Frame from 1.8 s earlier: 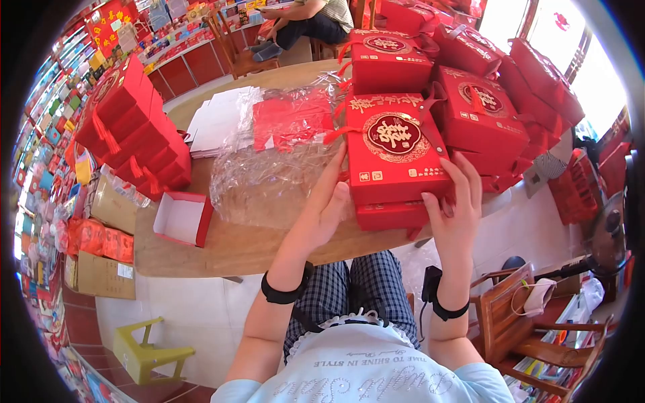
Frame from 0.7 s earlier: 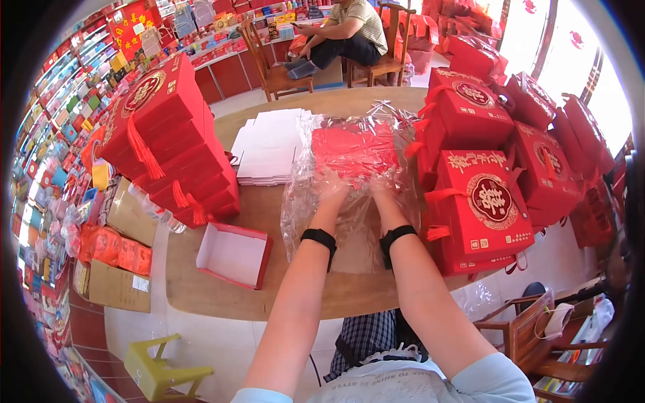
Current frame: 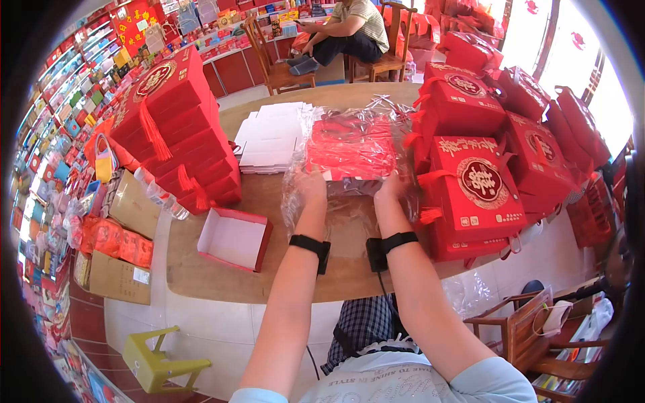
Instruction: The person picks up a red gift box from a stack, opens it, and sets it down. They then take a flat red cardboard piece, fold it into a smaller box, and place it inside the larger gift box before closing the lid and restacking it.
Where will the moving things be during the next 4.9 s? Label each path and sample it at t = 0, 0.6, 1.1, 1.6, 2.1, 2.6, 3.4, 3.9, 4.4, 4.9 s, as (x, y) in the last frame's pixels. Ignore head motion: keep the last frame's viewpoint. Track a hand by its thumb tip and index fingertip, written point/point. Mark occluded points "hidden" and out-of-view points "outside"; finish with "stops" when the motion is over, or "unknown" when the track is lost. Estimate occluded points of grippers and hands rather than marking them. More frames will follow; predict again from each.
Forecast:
red gift box sleeve with ribbon handles: (351, 151) (353, 307) (375, 322) (378, 336) (385, 342) (357, 310) (356, 274) (357, 273) (358, 274) (360, 280)
left hand: (314, 165)/(300, 166) (320, 389)/(313, 364) (350, 314)/(345, 305) (363, 320)/(363, 314) (384, 328)/(380, 300) (325, 314)/(300, 286) (310, 295)/(294, 265) (312, 273)/(298, 250) (314, 272)/(303, 260) (319, 284)/(315, 271)
right hand: (394, 165)/(402, 170) (384, 288)/(379, 276) (396, 305)/(398, 283) (403, 333)/(388, 332) (420, 342)/(403, 341) (400, 309)/(400, 277) (397, 282)/(409, 240) (399, 246)/(397, 225) (397, 247)/(400, 231) (401, 254)/(400, 246)

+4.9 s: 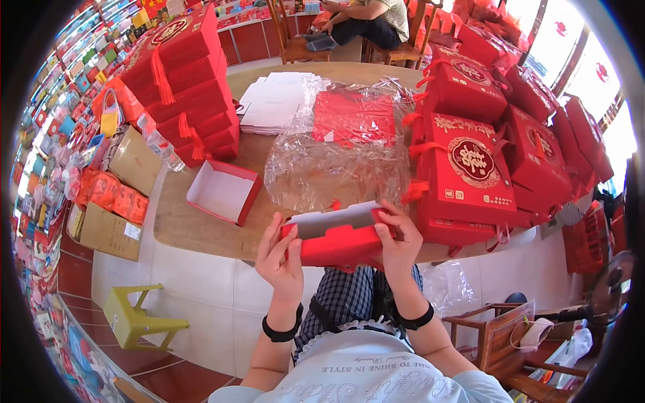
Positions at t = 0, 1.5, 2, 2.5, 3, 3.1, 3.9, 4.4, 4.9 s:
red gift box sleeve with ribbon handles: (336, 240) (332, 240) (333, 239) (334, 239) (336, 239) (335, 239) (340, 242) (292, 227) (321, 249)
left hand: (293, 237)/(291, 223) (293, 237)/(298, 219) (302, 229)/(303, 220) (311, 234)/(311, 219) (310, 232)/(312, 218) (309, 232)/(310, 216) (325, 265)/(314, 223) (270, 254)/(252, 233) (269, 256)/(288, 248)
right hand: (382, 222)/(382, 213) (360, 213)/(363, 207) (359, 218)/(362, 204) (360, 223)/(360, 208) (367, 219)/(362, 207) (368, 217)/(362, 206) (376, 232)/(368, 190) (386, 227)/(378, 201) (377, 236)/(374, 222)

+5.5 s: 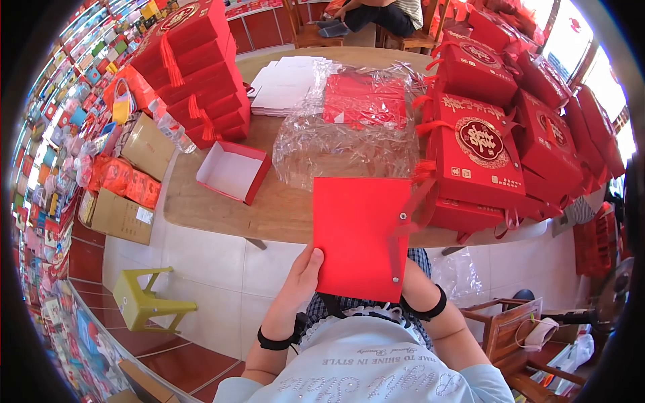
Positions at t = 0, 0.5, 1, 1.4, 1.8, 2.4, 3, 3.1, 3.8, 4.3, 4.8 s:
red gift box sleeve with ribbon handles: (360, 239) (359, 251) (280, 236) (162, 236) (170, 249) (184, 242) (235, 224) (244, 223) (278, 213) (285, 207) (275, 224)
red tray with white interior: (233, 171) (233, 171) (233, 171) (233, 171) (226, 175) (220, 176) (279, 160) (290, 159) (314, 167) (314, 154) (300, 186)
left hand: (321, 247)/(329, 231) (314, 238)/(325, 217) (236, 239)/(239, 223) (168, 272)/(144, 259) (178, 273)/(153, 272) (202, 270)/(180, 279) (247, 261)/(225, 265) (254, 261)/(234, 265) (269, 257)/(266, 255) (267, 247)/(233, 229) (231, 236)/(242, 220)
right hand: (347, 255)/(337, 232) (339, 263)/(330, 238) (340, 252)/(323, 227) (261, 199)/(257, 181) (255, 156)/(258, 156) (265, 152)/(272, 153) (331, 143)/(335, 141) (344, 144)/(344, 141) (345, 172)/(347, 174) (346, 170)/(331, 145) (333, 214)/(320, 184)

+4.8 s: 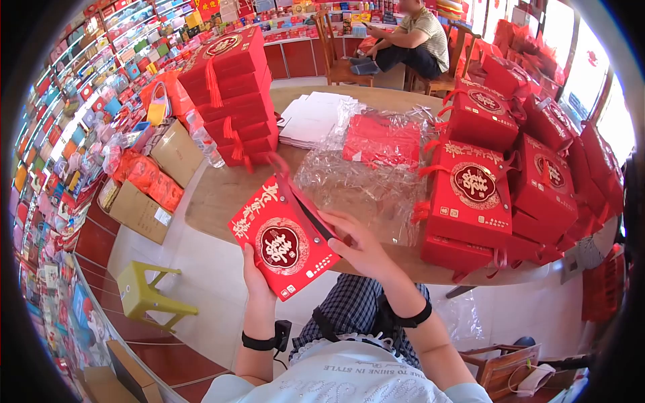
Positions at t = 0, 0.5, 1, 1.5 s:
red gift box sleeve with ribbon handles: (285, 240) (289, 244) (350, 235) (500, 161)
left hand: (245, 244)/(257, 233) (249, 252)/(265, 236) (298, 262)/(302, 215) (447, 143)/(447, 121)
right hand: (335, 237)/(327, 211) (333, 274)/(330, 231) (381, 310)/(405, 245) (524, 203)/(547, 167)

